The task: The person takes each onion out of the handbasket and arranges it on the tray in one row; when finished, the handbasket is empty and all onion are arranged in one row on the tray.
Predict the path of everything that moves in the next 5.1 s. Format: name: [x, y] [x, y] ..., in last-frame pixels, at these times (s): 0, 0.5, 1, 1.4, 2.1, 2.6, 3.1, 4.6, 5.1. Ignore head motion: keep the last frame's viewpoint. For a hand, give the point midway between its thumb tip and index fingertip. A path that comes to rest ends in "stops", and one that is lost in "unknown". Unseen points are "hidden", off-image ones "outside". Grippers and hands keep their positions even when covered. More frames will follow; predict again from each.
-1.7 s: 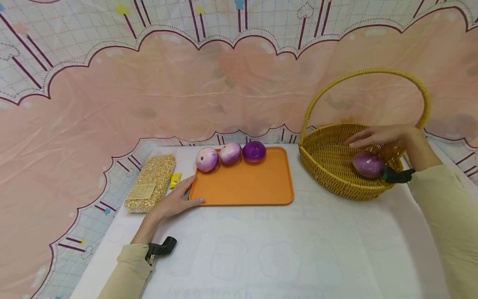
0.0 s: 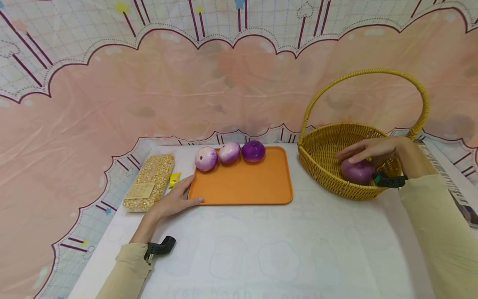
light purple onion: [358, 171] [352, 171] [350, 171] [346, 173] [343, 158] [333, 138] [313, 136] [280, 149] [278, 149]
right hand: [338, 160] [337, 165] [334, 167] [330, 170] [329, 151] [323, 128] [307, 124] [271, 140] [271, 140]

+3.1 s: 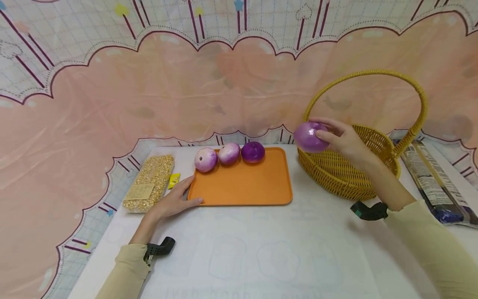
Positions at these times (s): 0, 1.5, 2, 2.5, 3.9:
light purple onion: [311, 137] [279, 150] [277, 150] stops
right hand: [306, 125] [271, 140] stops

